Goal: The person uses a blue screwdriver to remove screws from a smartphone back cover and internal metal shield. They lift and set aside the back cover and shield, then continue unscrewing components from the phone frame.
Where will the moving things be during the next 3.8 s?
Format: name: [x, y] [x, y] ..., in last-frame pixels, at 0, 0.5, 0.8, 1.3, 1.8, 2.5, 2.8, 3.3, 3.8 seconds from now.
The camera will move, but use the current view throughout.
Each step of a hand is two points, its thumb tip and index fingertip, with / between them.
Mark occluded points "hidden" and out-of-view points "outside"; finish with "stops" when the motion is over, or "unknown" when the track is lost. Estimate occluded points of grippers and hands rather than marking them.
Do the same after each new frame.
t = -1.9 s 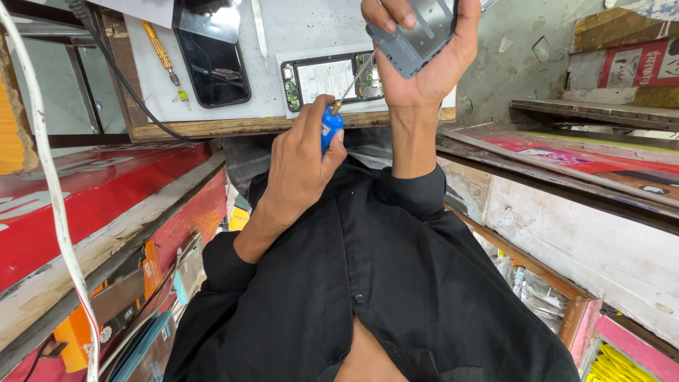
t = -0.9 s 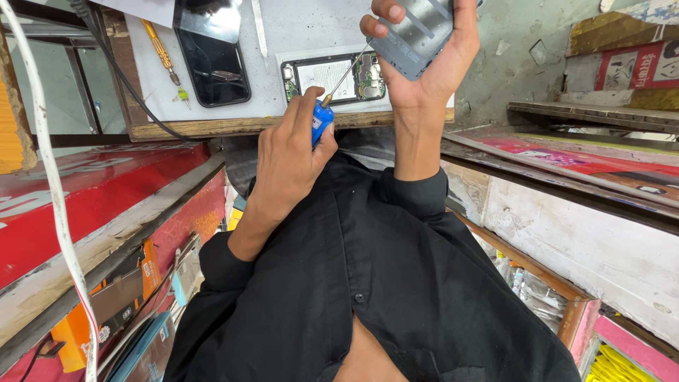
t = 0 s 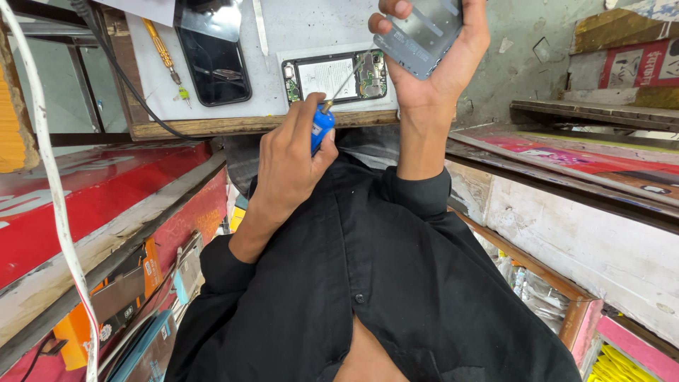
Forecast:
blue screwdriver tool: [321, 124] [322, 121] [319, 121] [342, 140] [343, 141] [340, 139] [339, 137] [331, 132] [333, 135]
left hand: [331, 133]/[321, 95] [329, 131]/[320, 92] [327, 132]/[318, 93] [349, 150]/[341, 111] [351, 153]/[341, 114] [348, 148]/[337, 107] [346, 145]/[336, 105] [340, 140]/[327, 100] [343, 145]/[333, 104]
right hand: outside outside outside outside outside/[448, 6] outside/[448, 4] outside/[447, 0] outside/[448, 5] outside/[446, 7]

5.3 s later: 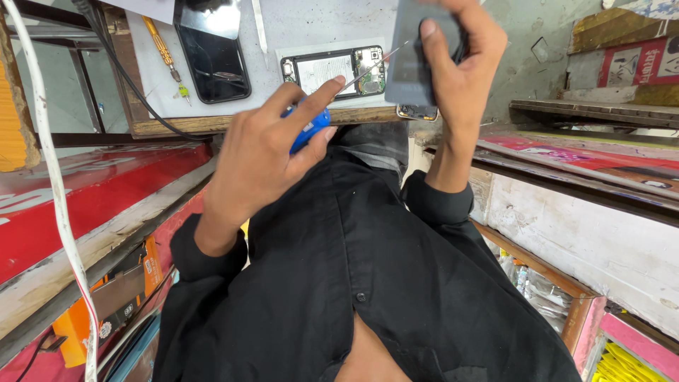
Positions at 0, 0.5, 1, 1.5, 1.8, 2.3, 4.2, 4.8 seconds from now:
blue screwdriver tool: [312, 127] [294, 94] [292, 101] [293, 108] [274, 108] [332, 67] outside [325, 118]
grey phone back cover: [416, 48] [376, 64] [382, 65] [389, 62] [417, 38] [435, 47] [359, 17] [407, 8]
left hand: [330, 133]/[339, 81] [307, 112]/[329, 76] [306, 113]/[327, 75] [303, 119]/[326, 81] [294, 119]/[315, 75] [377, 89]/[350, 63] outside [338, 129]/[331, 85]
right hand: [428, 16]/outside [385, 74]/[378, 74] [392, 76]/[388, 72] [397, 78]/[395, 70] [436, 52]/[429, 46] [440, 25]/[446, 18] [393, 25]/[372, 5] [431, 10]/[418, 11]

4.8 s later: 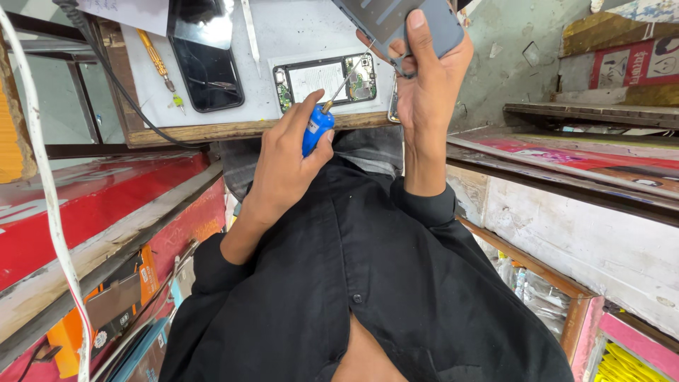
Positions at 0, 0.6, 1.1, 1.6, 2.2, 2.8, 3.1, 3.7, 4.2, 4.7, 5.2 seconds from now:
blue screwdriver tool: [318, 124] [317, 125] [313, 124] [314, 125] [306, 119] [299, 118] [296, 115] [287, 111] [284, 108] [277, 105] [276, 105]
grey phone back cover: [395, 16] [387, 16] [385, 16] [383, 16] [379, 16] stops
left hand: [331, 135]/[323, 91] [329, 135]/[320, 88] [325, 132]/[315, 87] [323, 133]/[315, 89] [315, 127]/[305, 81] [309, 124]/[297, 77] [305, 120]/[293, 74] [300, 116]/[283, 71] [296, 111]/[278, 66] [289, 108]/[270, 62] [286, 107]/[267, 63]
right hand: [417, 18]/[406, 19] [411, 19]/[408, 22] [408, 20]/[404, 22] [409, 19]/[405, 29] [405, 21]/[403, 25] [405, 19]/[400, 25] [404, 21]/[396, 21] [406, 21]/[395, 22] stops

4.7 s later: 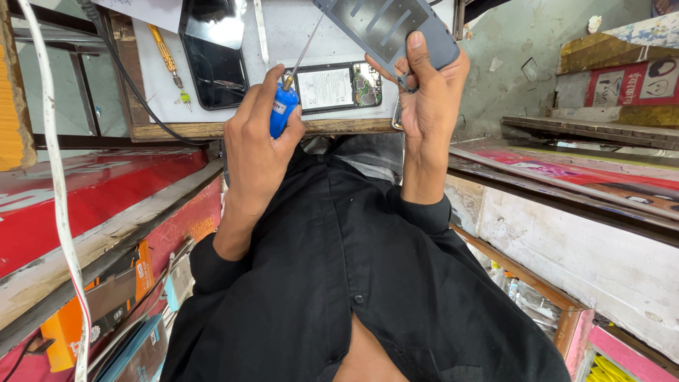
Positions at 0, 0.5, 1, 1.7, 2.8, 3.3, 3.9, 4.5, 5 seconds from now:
blue screwdriver tool: [283, 106] [282, 106] [277, 104] [288, 111] [287, 91] [288, 108] [281, 80] [255, 24] [213, 11]
grey phone back cover: [385, 23] [384, 22] [381, 23] [382, 23] [383, 76] [385, 94] [374, 71] [359, 47] [361, 31]
left hand: [295, 110]/[279, 64] [292, 109]/[275, 64] [290, 107]/[271, 62] [297, 114]/[282, 70] [311, 103]/[318, 68] [299, 115]/[300, 83] [319, 77]/[306, 68] [293, 33]/[273, 15] [262, 4]/[244, 11]
right hand: [415, 33]/[402, 33] [413, 35]/[401, 34] [412, 34]/[401, 30] [412, 35]/[400, 34] [394, 68]/[387, 61] [418, 72]/[417, 71] [438, 59]/[433, 58] [416, 68]/[390, 39] [394, 60]/[376, 23]

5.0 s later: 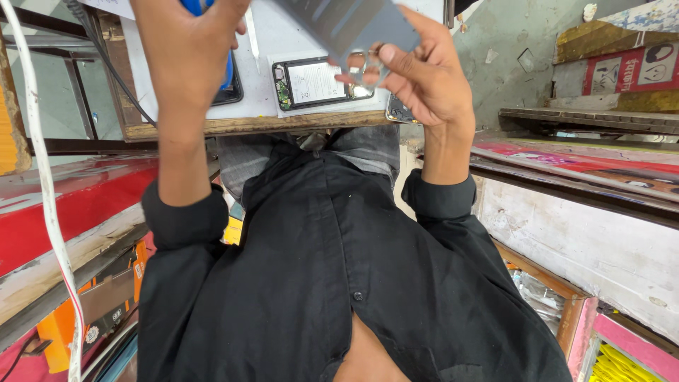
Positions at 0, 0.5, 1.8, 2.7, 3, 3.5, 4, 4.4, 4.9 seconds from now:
blue screwdriver tool: [199, 6] [326, 118] [335, 133] [314, 118] [309, 124] [310, 122] [307, 122] [304, 120] [298, 115]
grey phone back cover: [350, 21] [409, 10] [421, 12] [423, 10] [422, 10] [422, 9] [421, 9] [419, 7] [410, 12]
left hand: outside/[231, 5] [337, 127]/[332, 85] [347, 141]/[338, 97] [327, 127]/[314, 83] [320, 129]/[306, 82] [319, 132]/[308, 79] [316, 131]/[304, 80] [312, 128]/[301, 78] [307, 124]/[297, 72]
right hand: [384, 49]/[365, 12] [425, 17]/outside [415, 25]/outside [421, 24]/outside [426, 25]/outside [421, 27]/outside [420, 26]/outside [416, 26]/outside [413, 30]/outside

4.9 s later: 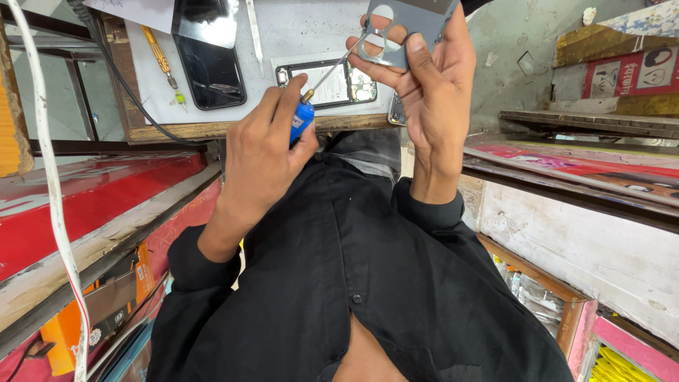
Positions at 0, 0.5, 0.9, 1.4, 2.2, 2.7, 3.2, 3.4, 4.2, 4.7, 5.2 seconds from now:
blue screwdriver tool: [301, 118] [297, 119] [292, 117] [291, 118] [290, 115] [291, 115] [291, 115] [283, 107] [279, 91] [254, 91] [320, 81]
grey phone back cover: [414, 17] [414, 17] [410, 20] [407, 19] [404, 19] [406, 19] [406, 18] [408, 15] [355, 61] [437, 15] [449, 33]
left hand: [309, 127]/[300, 75] [303, 128]/[301, 75] [299, 123]/[299, 73] [298, 124]/[301, 75] [295, 121]/[298, 72] [296, 120]/[299, 71] [296, 119]/[298, 71] [289, 114]/[294, 65] [291, 119]/[323, 77] [279, 107]/[302, 60] [323, 93]/[352, 56]
right hand: [416, 35]/outside [423, 37]/outside [422, 36]/outside [417, 38]/outside [413, 37]/outside [413, 36]/outside [414, 37]/outside [419, 37]/outside [381, 81]/[379, 77] [467, 31]/[455, 33] [437, 48]/[443, 32]

